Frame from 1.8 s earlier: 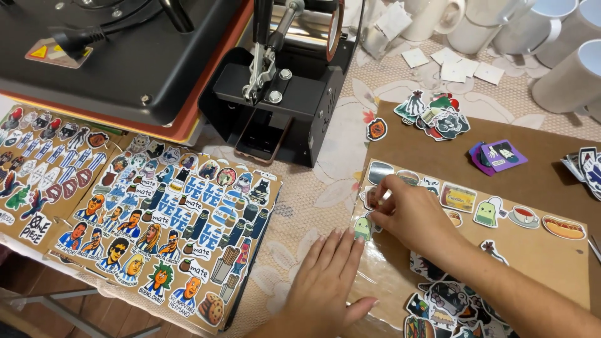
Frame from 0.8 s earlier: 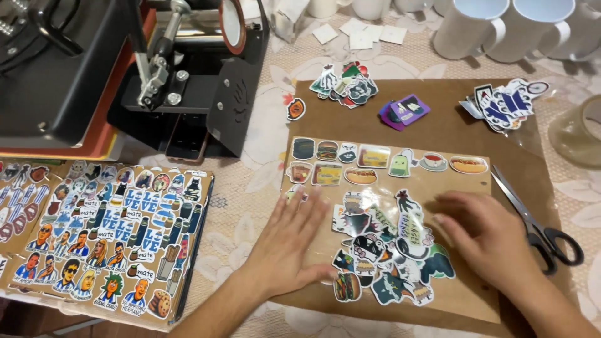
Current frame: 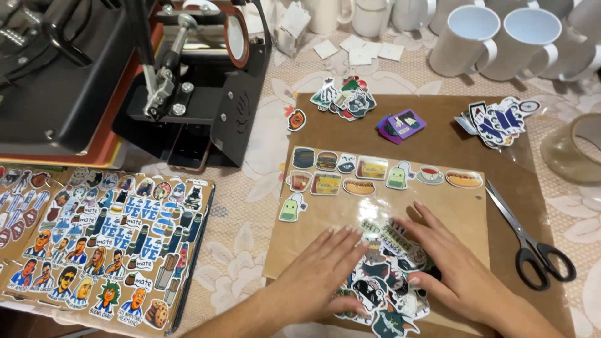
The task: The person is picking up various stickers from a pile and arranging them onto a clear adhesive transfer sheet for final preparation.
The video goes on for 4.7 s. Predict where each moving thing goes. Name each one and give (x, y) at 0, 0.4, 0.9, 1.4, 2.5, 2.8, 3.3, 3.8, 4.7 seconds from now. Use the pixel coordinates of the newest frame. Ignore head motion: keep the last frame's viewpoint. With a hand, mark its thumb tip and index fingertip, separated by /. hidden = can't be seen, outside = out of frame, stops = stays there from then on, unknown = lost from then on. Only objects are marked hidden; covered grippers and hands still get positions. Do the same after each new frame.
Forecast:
large pile of assorted stickers: (387, 277) (390, 263) (390, 263) (390, 263) (390, 263) (390, 263) (390, 263) (390, 263) (377, 289)
bunch of red, green and dark stickers: (345, 97) (345, 97) (344, 97) (340, 95) (276, 194) (262, 189) (262, 190) (276, 198) (281, 209)
orange eye sticker: (296, 120) (296, 120) (296, 120) (296, 120) (296, 120) (314, 101) (322, 89) (410, 254) hidden
left hand: (365, 311)/(368, 245) (355, 284)/(357, 224) (328, 114)/(328, 87) (325, 108)/(328, 79) (280, 192)/(284, 177) (261, 187)/(263, 173) (261, 188)/(259, 175) (274, 194)/(290, 181) (283, 203)/(300, 195)
right hand: (406, 277)/(397, 219) (385, 145)/(383, 137) (350, 108)/(368, 82) (336, 107)/(344, 81) (334, 109)/(338, 100) (315, 112)/(329, 95) (328, 98)/(325, 94) (412, 267)/(404, 257) (354, 263)/(350, 251)

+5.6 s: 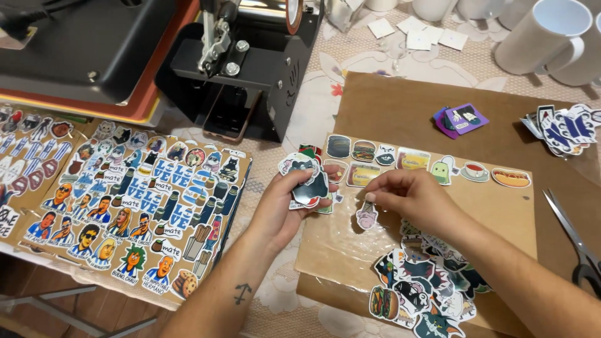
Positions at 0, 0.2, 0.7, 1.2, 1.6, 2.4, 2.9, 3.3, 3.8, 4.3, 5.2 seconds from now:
large pile of assorted stickers: (427, 282) (427, 282) (433, 269) (440, 261) (514, 265) (551, 264) stops
bunch of red, green and dark stickers: (306, 178) (309, 182) (361, 241) (356, 239) (365, 245) (404, 248) (406, 258) (429, 315) (401, 255) (377, 216) (406, 240)
pink ice cream cone sticker: (366, 214) (352, 216) (369, 213) stops
pink ice cream cone sticker: hidden hidden hidden hidden hidden (406, 244) (424, 246) (378, 231) (374, 217) stops
pale green drink sticker: hidden hidden hidden hidden hidden hidden (412, 255) (438, 321) (414, 248) (415, 222) (430, 225)
hamburger sticker: (383, 303) (383, 303) (383, 303) (383, 303) (466, 291) (487, 283) hidden hidden hidden hidden hidden
left hand: (312, 172)/(322, 167) (313, 173)/(327, 170) (373, 242)/(390, 236) (370, 237)/(375, 229) (380, 247)/(386, 236) (422, 263)/(419, 240) (417, 268)/(417, 251) (431, 333)/(438, 315) (419, 268)/(407, 249) (394, 227)/(387, 211) (403, 238)/(402, 227)
right hand: (367, 202)/(365, 195) (375, 202)/(375, 182) (400, 326)/(386, 271) (363, 292)/(378, 236) (452, 268)/(466, 217) (455, 255)/(443, 244) (437, 248)/(436, 240) (388, 224)/(381, 221) (424, 245)/(424, 239) (422, 216)/(415, 211) (430, 241)/(423, 228)

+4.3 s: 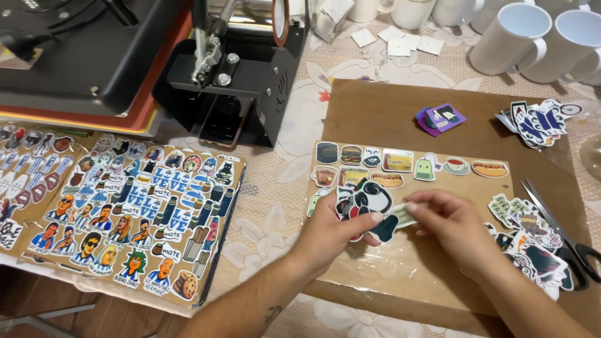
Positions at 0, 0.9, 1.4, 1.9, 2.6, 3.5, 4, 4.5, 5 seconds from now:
bunch of red, green and dark stickers: (366, 208) (395, 231) (405, 240) (406, 244) (398, 247) (406, 235) (410, 227) (411, 225) (401, 232)
pale green drink sticker: (404, 215) (418, 218) (426, 220) stops
left hand: (381, 217)/(376, 204) (391, 228)/(391, 219) (398, 242)/(394, 227) (404, 250)/(399, 235) (400, 245)/(394, 230) (385, 237)/(393, 217) (383, 230)/(390, 209) (389, 230)/(395, 210) (395, 238)/(395, 215)
right hand: (410, 208)/(404, 204) (418, 231)/(411, 219) (425, 250)/(412, 239) (422, 250)/(408, 240) (407, 248)/(397, 246) (421, 236)/(410, 226) (425, 225)/(419, 218) (423, 226)/(418, 217) (403, 234)/(427, 195)

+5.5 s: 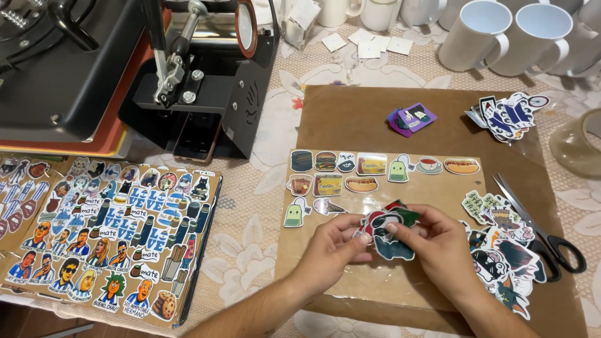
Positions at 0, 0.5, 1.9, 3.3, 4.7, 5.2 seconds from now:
large pile of assorted stickers: (501, 252) (501, 252) (501, 252) (494, 239) (483, 244) (486, 237)
bunch of red, green and dark stickers: (389, 231) (401, 220) (361, 116) (360, 107) stops
small green and black character sticker: hidden (358, 216) (250, 184) stops
hamburger sticker: hidden hidden (449, 267) (456, 266) (443, 265) (420, 271)
left hand: (370, 239)/(371, 221) (355, 224)/(362, 201) (304, 186)/(304, 186) (403, 239)/(412, 220) (378, 283)/(379, 297) (386, 294)/(383, 305)
right hand: (390, 228)/(394, 210) (398, 219)/(397, 209) (362, 123)/(367, 112) (464, 280)/(465, 252) (449, 280)/(425, 259) (416, 294)/(414, 266)

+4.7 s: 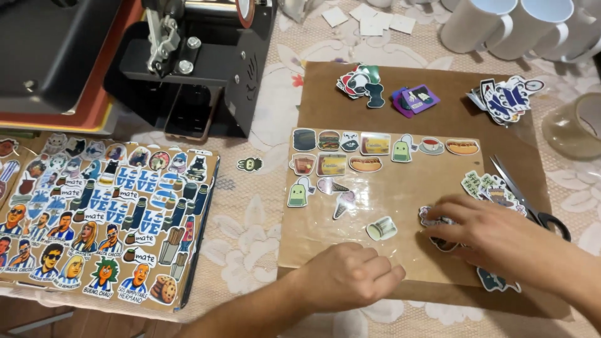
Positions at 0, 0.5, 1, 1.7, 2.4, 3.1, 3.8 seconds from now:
hamburger sticker: (443, 241) (426, 247) (365, 222) stops
left hand: (386, 260)/(387, 273) (393, 270)/(389, 281) (391, 274)/(388, 276) (381, 252)/(376, 264) (232, 126)/(229, 95) (224, 113)/(230, 97) (225, 119)/(226, 92)
right hand: (448, 256)/(425, 236) (422, 270)/(419, 243) (368, 238)/(350, 214) (375, 235)/(363, 210) (441, 230)/(432, 222) (459, 233)/(449, 221) (245, 107)/(244, 97)

